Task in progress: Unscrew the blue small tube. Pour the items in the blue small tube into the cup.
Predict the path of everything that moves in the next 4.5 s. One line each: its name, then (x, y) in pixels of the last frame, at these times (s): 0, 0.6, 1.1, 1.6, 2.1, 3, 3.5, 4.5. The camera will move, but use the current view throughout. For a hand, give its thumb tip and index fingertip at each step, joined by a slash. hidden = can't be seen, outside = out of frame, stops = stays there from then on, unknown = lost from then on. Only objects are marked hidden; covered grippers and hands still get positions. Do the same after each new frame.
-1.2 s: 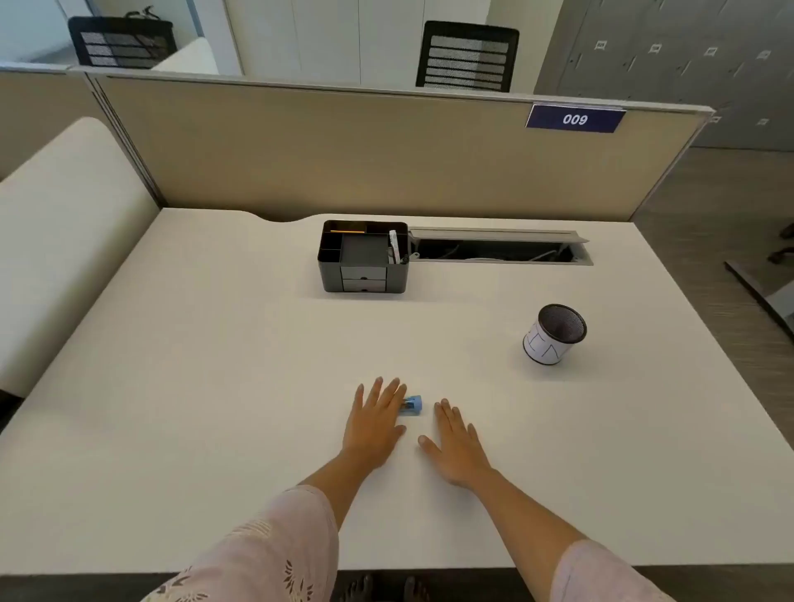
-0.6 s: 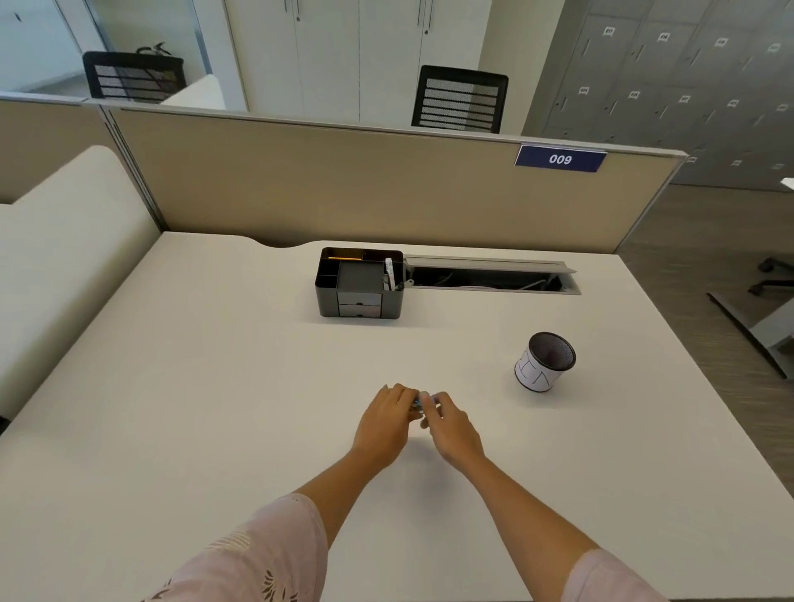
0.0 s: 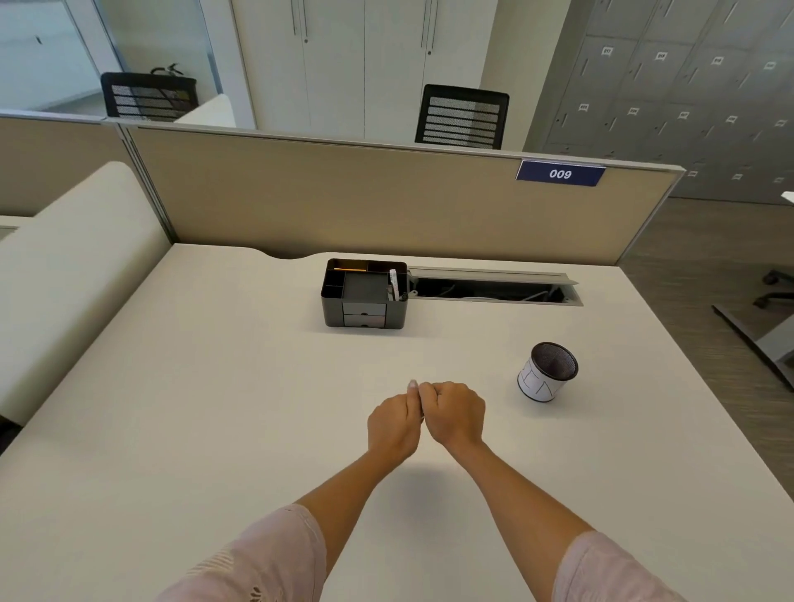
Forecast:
small clear blue tube: (415, 405) (407, 397) (369, 401) (373, 402) (387, 393) (554, 332) (592, 355) (577, 351)
blue tube cap: hidden (433, 380) (406, 439) (414, 447) (413, 455) (413, 455) hidden hidden
left hand: (412, 382)/(417, 429) (401, 374)/(405, 416) (374, 397)/(376, 420) (377, 400)/(381, 420) (395, 393)/(397, 407) (535, 342)/(531, 334) (547, 389)/(551, 358) (533, 396)/(538, 355)
right hand: (430, 386)/(436, 418) (441, 361)/(438, 397) (398, 444)/(404, 439) (404, 455)/(408, 440) (413, 426)/(420, 413) (569, 342)/(555, 344) (594, 362)/(592, 352) (580, 358)/(580, 345)

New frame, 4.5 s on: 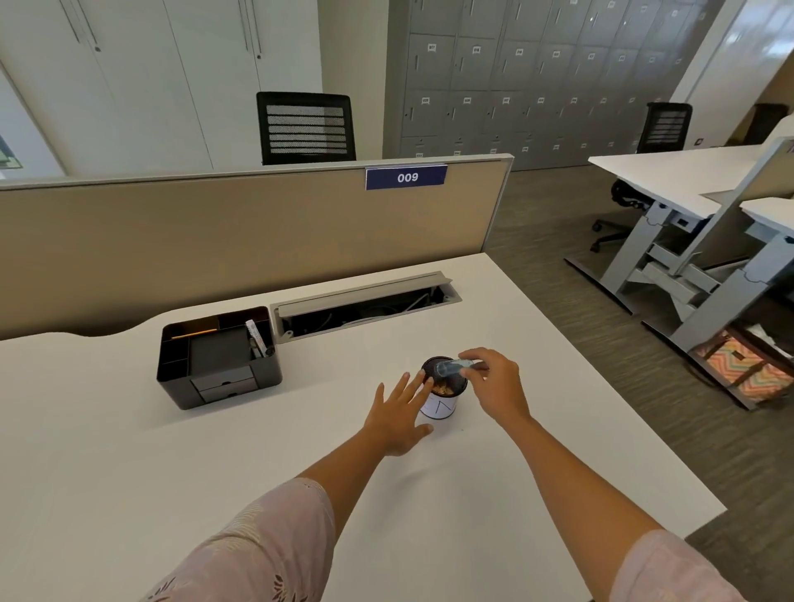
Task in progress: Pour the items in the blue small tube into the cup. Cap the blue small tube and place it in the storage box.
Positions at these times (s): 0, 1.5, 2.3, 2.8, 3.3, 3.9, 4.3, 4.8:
small clear blue tube: (460, 366) (292, 522) (282, 514) (267, 515) (259, 506) (257, 496) (260, 479) (241, 364)
blue tube cap: hidden (245, 519) (252, 521) (232, 529) (226, 516) (236, 503) (239, 494) (227, 375)
left hand: (432, 423)/(428, 376) (256, 506)/(265, 502) (244, 512)/(259, 501) (224, 506)/(247, 522) (216, 489)/(240, 502) (211, 482)/(235, 505) (215, 475)/(239, 496) (216, 506)/(198, 471)
right hand: (466, 371)/(462, 358) (310, 530)/(314, 516) (302, 522)/(295, 501) (308, 508)/(277, 505) (292, 502)/(267, 489) (274, 496)/(264, 481) (276, 473)/(267, 459) (250, 356)/(251, 344)

